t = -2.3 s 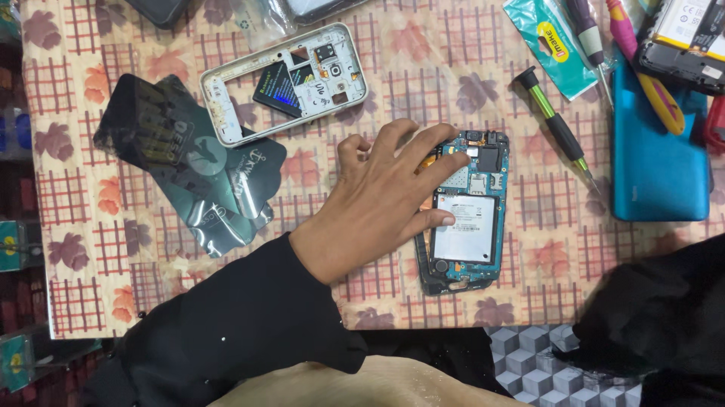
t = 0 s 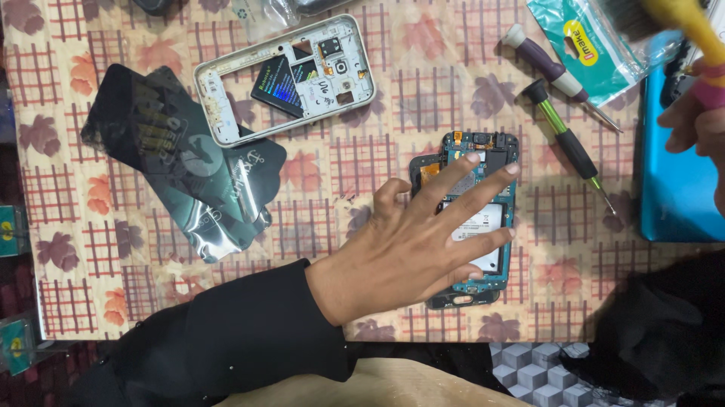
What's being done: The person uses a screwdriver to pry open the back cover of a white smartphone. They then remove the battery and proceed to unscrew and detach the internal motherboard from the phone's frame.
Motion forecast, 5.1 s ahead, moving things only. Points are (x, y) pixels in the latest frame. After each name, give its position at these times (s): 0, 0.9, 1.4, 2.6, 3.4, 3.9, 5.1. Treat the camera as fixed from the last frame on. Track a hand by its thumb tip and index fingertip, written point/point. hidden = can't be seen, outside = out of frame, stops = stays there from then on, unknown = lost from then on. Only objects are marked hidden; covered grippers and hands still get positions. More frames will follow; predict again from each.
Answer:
yellow and pink toothbrush: (709, 57) (552, 154) (559, 170) (601, 251) (687, 32) (643, 95) (643, 95)
phone chassis with blue motherboard: (477, 213) (481, 214) (484, 216) (483, 213) (478, 218) (484, 220) (498, 211)
copper-backed display panel: (436, 228) (436, 228) (436, 228) (436, 228) (436, 228) (436, 228) (419, 194)
left hand: (476, 275)/(499, 234) (469, 286)/(490, 240) (475, 288)/(506, 237) (481, 285)/(508, 231) (477, 294)/(516, 229) (433, 224)/(431, 157) (395, 149)/(381, 133)
right hand: (695, 139)/(690, 136) (620, 181)/(588, 157) (616, 182)/(592, 170) (634, 247)/(595, 243) (684, 98)/(685, 71) (560, 193)/(531, 188) (545, 217)/(564, 204)

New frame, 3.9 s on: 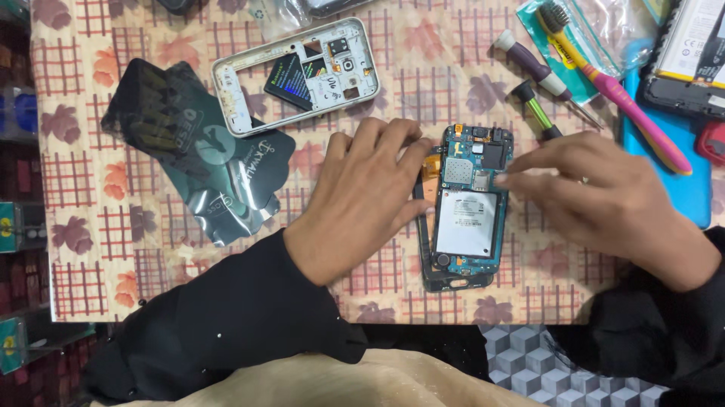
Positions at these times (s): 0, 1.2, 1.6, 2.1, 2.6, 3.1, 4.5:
phone chassis with blue motherboard: (472, 201) (485, 193) (476, 197) (475, 200) (471, 218) (473, 222) (476, 225)
copper-backed display panel: (439, 219) (411, 182) (428, 195) (434, 200) (444, 214) (446, 216) (446, 226)
left hand: (426, 207)/(423, 144) (391, 134)/(378, 120) (418, 164)/(416, 136) (424, 171)/(435, 123) (434, 195)/(474, 118) (443, 177)/(480, 122) (444, 181)/(444, 167)
right hand: (540, 179)/(514, 173) (528, 201)/(545, 188) (528, 189)/(513, 172) (527, 190)/(521, 127) (525, 198)/(518, 145) (526, 199)/(519, 165) (515, 185)/(494, 150)

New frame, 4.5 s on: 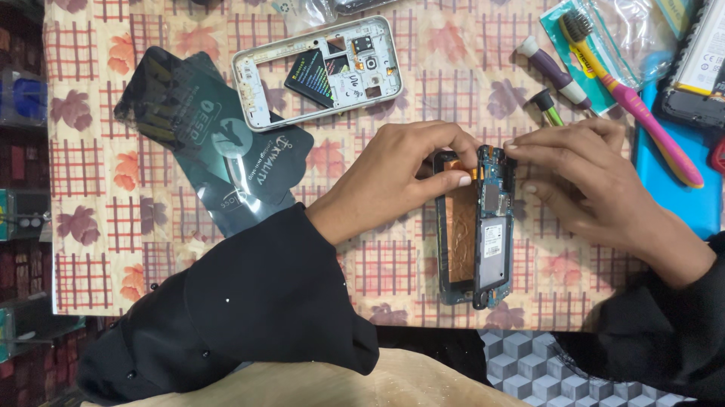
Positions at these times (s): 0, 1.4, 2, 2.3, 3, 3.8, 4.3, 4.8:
left hand: (466, 180)/(467, 166) (466, 172)/(482, 133) (477, 168)/(469, 139) (473, 177)/(467, 148) (469, 172)/(471, 148) (462, 172)/(475, 134) (461, 173)/(481, 134) (456, 177)/(486, 143)
right hand: (530, 190)/(513, 154) (514, 192)/(497, 151) (515, 195)/(491, 157) (515, 194)/(491, 158) (519, 196)/(484, 167) (510, 195)/(476, 174) (508, 200)/(475, 174) (504, 197)/(474, 174)

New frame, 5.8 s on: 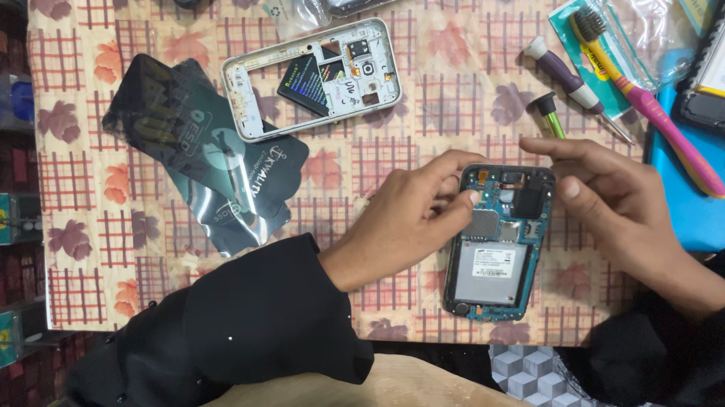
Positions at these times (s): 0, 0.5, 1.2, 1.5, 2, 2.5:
phone chassis with blue motherboard: (500, 241) (501, 254) (499, 260) (497, 249) (496, 250) (495, 257)
left hand: (476, 199)/(489, 168) (482, 217)/(499, 182) (487, 194)/(497, 191) (478, 201)/(504, 172) (479, 204)/(501, 165) (477, 210)/(489, 171)
right hand: (547, 189)/(527, 152) (544, 200)/(526, 182) (543, 201)/(532, 177) (548, 194)/(539, 170) (546, 196)/(538, 172) (547, 209)/(545, 181)

